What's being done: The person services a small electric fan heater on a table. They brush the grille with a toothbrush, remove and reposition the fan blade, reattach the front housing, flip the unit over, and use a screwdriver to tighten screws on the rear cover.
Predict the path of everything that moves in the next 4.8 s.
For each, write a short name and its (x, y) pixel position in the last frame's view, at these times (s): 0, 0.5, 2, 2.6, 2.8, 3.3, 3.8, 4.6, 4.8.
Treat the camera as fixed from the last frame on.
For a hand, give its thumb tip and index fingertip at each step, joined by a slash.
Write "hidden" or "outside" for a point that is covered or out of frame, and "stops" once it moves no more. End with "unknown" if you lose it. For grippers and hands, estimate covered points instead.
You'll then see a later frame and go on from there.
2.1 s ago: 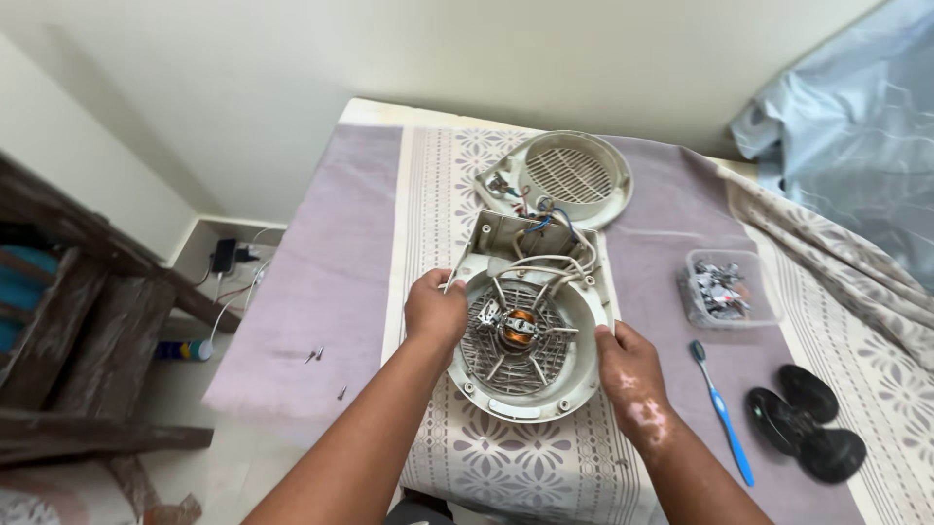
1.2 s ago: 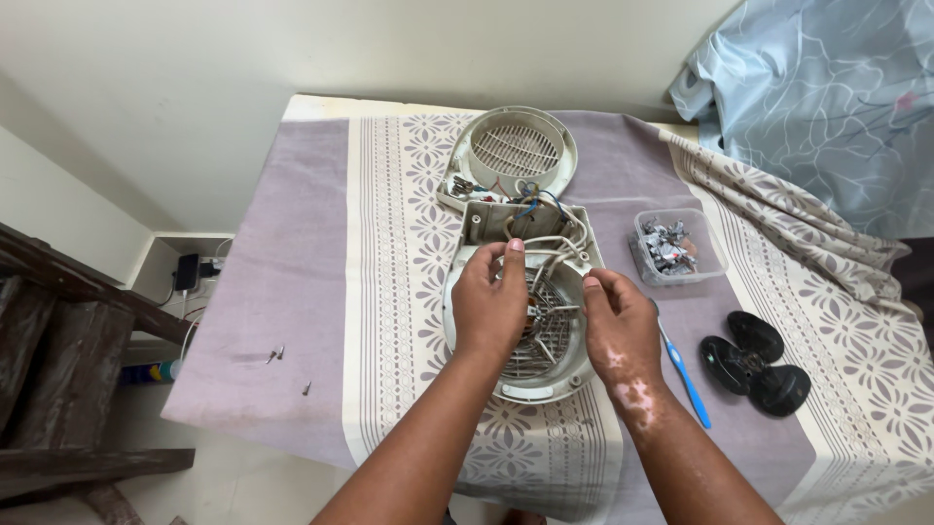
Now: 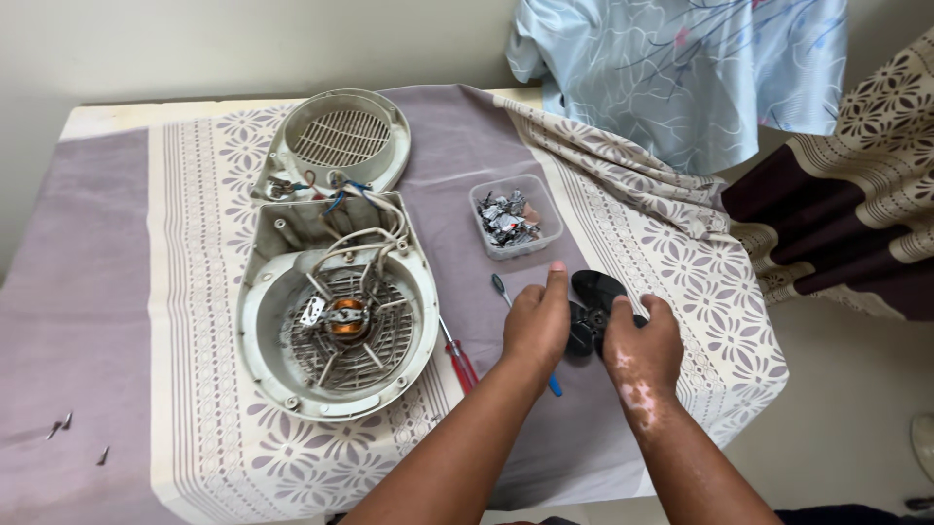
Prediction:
black three-blade fan: (598, 318) (598, 315) (480, 271) (281, 245) (246, 253) (222, 264) (218, 262) (207, 248) (210, 257)
left hand: (558, 264)/(563, 308) (567, 263)/(550, 296) (434, 225)/(461, 267) (246, 217)/(299, 248) (220, 227)/(276, 265) (199, 248)/(246, 277) (202, 262)/(243, 280) (197, 264)/(230, 283) (202, 274)/(234, 291)
right hand: (620, 299)/(646, 299) (619, 305)/(650, 322) (542, 259)/(559, 251) (382, 221)/(401, 213) (355, 227)/(376, 218) (321, 228)/(338, 224) (306, 230)/(322, 224) (296, 219)/(308, 215) (301, 225)/(310, 221)

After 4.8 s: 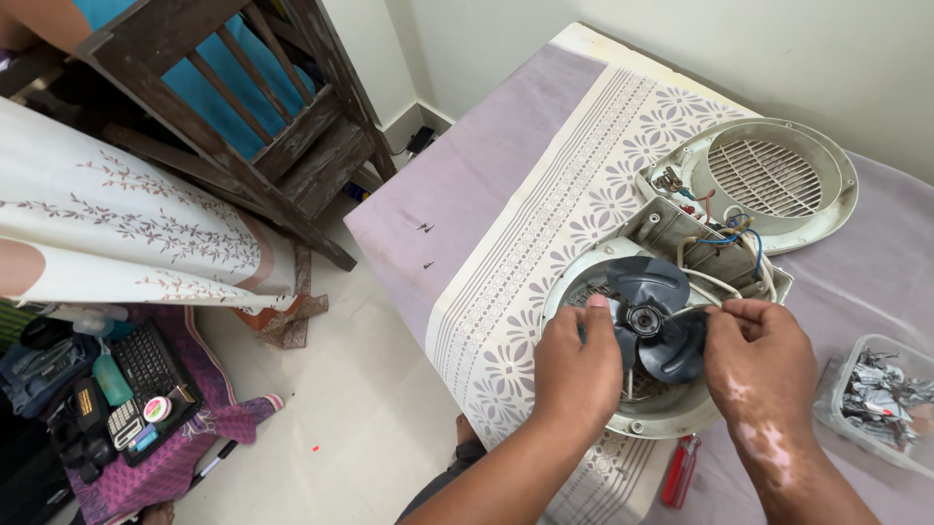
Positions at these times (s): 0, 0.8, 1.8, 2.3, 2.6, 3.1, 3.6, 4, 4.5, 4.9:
black three-blade fan: (644, 319) (615, 318) (633, 295) (642, 273) (636, 269) (638, 262) (637, 265) (641, 257) (648, 242) (652, 230)
left hand: (600, 300)/(598, 324) (569, 287)/(565, 319) (585, 265)/(583, 299) (588, 235)/(594, 271) (579, 231)/(586, 268) (583, 226)/(590, 265) (584, 226)/(591, 263) (611, 215)/(617, 253) (630, 210)/(633, 254) (643, 184)/(644, 233)
right hand: (720, 316)/(726, 311) (691, 317)/(701, 319) (698, 298)/(711, 283) (705, 282)/(716, 267) (696, 277)/(706, 264) (699, 269)/(710, 256) (698, 266)/(711, 253) (693, 253)/(701, 251) (694, 251)/(698, 253) (697, 234)/(703, 238)

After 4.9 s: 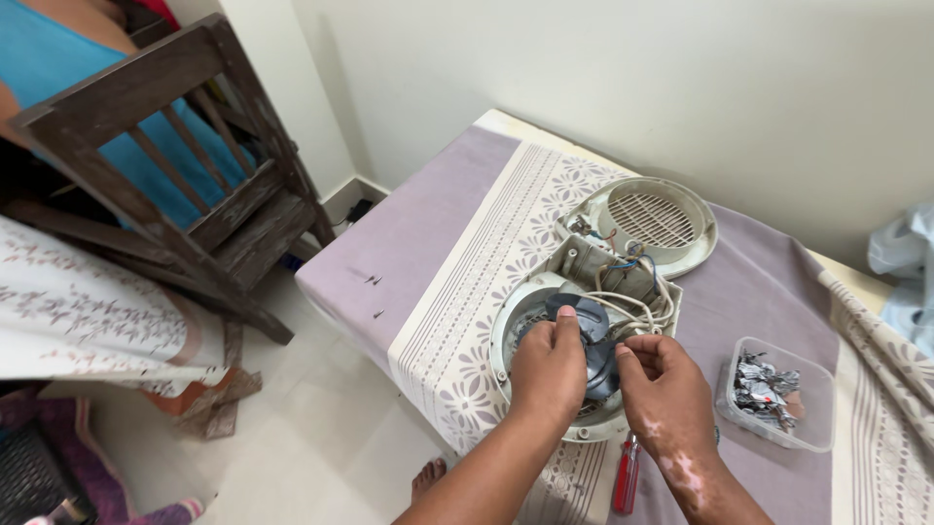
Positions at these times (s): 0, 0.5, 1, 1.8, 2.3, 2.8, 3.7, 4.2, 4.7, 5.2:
black three-blade fan: (581, 350) (577, 329) (561, 325) (576, 333) (579, 340) (583, 338) (584, 341) (588, 341) (592, 342) (596, 346)
left hand: (566, 309)/(573, 352) (576, 259)/(577, 303) (575, 241)/(570, 283) (600, 230)/(596, 276) (547, 246)/(557, 287) (544, 262)/(552, 302) (538, 257)/(546, 296) (546, 250)/(557, 281) (557, 245)/(563, 287) (588, 254)/(591, 295)
right hand: (620, 349)/(626, 349) (621, 298)/(619, 300) (625, 307)/(618, 311) (683, 311)/(673, 313) (637, 366)/(654, 367) (630, 353)/(639, 341) (613, 341)/(623, 367) (617, 332)/(627, 359) (620, 327)/(631, 354) (630, 328)/(640, 347)

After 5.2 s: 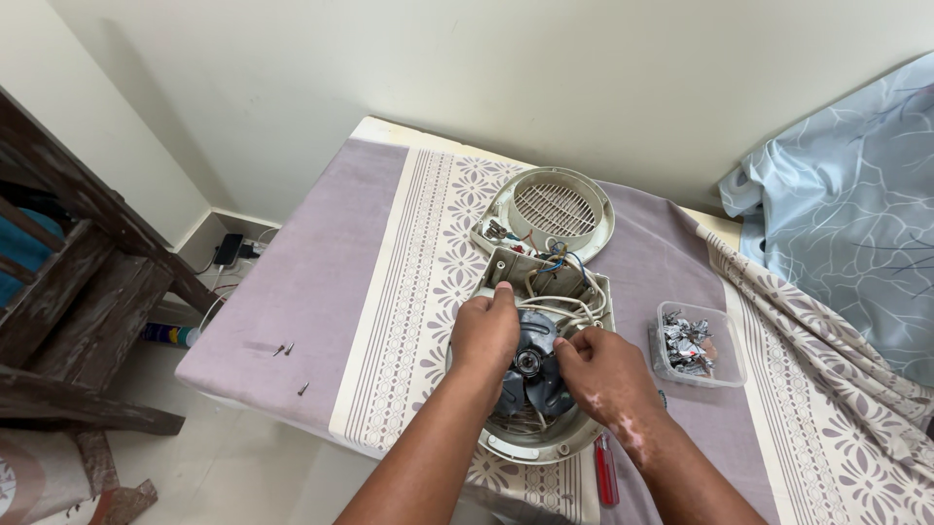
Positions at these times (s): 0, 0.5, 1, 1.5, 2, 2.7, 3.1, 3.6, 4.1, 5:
blue toothbrush: hidden hidden (703, 476) (703, 476) (703, 476) (703, 476) (703, 476) (693, 502) (677, 463) (655, 418)
left hand: (504, 284)/(515, 321) (554, 294)/(558, 329) (618, 316)/(622, 354) (630, 288)/(631, 323) (698, 321)/(682, 346) (697, 335)/(698, 372) (687, 391)/(653, 399) (689, 423)/(658, 444) (699, 410)/(676, 437) (662, 279)/(643, 303)
right hand: (558, 344)/(569, 356) (580, 348)/(589, 357) (638, 367)/(641, 377) (649, 335)/(649, 349) (709, 370)/(744, 370) (736, 406)/(782, 416) (688, 454)/(693, 456) (673, 475)/(677, 464) (673, 443)/(677, 438) (637, 307)/(640, 309)

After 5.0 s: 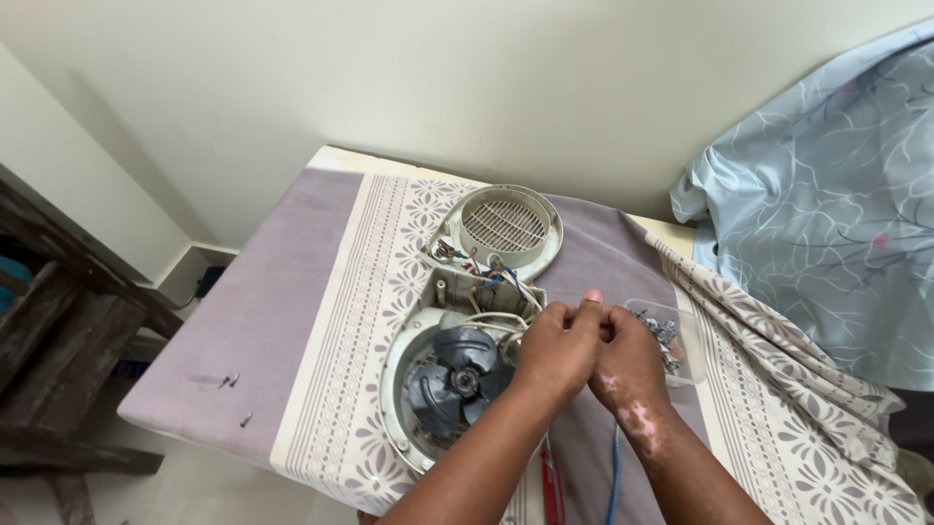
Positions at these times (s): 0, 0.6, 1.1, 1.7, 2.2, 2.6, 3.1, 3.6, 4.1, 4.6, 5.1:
heater rear housing with motor: (467, 370) (467, 370) (467, 370) (467, 370) (467, 370) (467, 370) (467, 370) (467, 370) (467, 370) (467, 370) (481, 384)
white heater front cover with grille: (496, 235) (496, 235) (496, 235) (505, 253) (507, 256) (517, 224) (526, 179) (526, 189) (509, 244) (483, 337) (477, 379)
left hand: (594, 295)/(584, 321) (490, 205)/(493, 239) (463, 192)/(467, 222) (440, 213)/(439, 240) (448, 216)/(450, 254) (432, 193)/(444, 236) (420, 160)/(426, 213) (398, 174)/(424, 205) (359, 220)/(421, 233) (410, 279)/(424, 296) (428, 314)/(414, 313)
right hand: (577, 325)/(583, 327) (532, 250)/(535, 258) (547, 248)/(550, 261) (541, 286)/(544, 299) (539, 294)/(539, 301) (550, 268)/(553, 261) (559, 242)/(560, 226) (568, 244)/(557, 237) (599, 275)/(568, 266) (568, 308)/(561, 300) (535, 361)/(556, 354)

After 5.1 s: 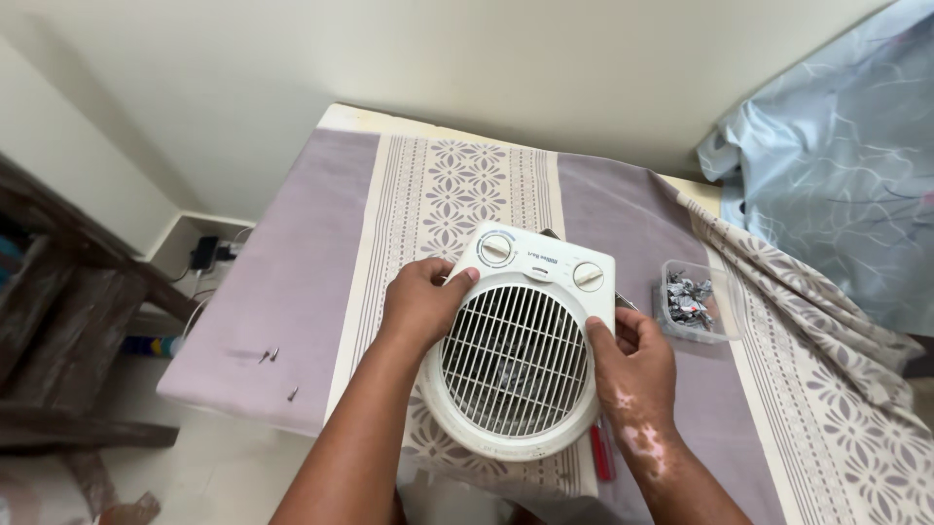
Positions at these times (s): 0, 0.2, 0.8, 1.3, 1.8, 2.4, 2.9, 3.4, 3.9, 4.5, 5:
heater rear housing with motor: (528, 347) (530, 344) (518, 321) (541, 328) (483, 345) (486, 367) (493, 374) (493, 364) (521, 302) (521, 285) (519, 295)
white heater front cover with grille: (518, 343) (517, 344) (545, 352) (546, 358) (549, 336) (543, 324) (537, 324) (533, 317) (554, 249) (554, 225) (566, 232)
left hand: (474, 276)/(453, 275) (470, 277)/(452, 285) (453, 340)/(423, 332) (478, 247)/(465, 266) (435, 295)/(398, 290) (427, 371)/(411, 318) (435, 313)/(417, 338) (440, 310)/(438, 321) (469, 249)/(461, 256) (460, 250)/(457, 233) (481, 288)/(463, 257)
right hand: (592, 322)/(608, 314) (585, 338)/(624, 355) (594, 284)/(631, 297) (635, 331)/(649, 375) (649, 338)/(636, 368) (603, 347)/(590, 374) (599, 355)/(592, 382) (602, 342)/(589, 366) (622, 264)/(608, 289) (576, 246)/(640, 226) (558, 283)/(641, 261)

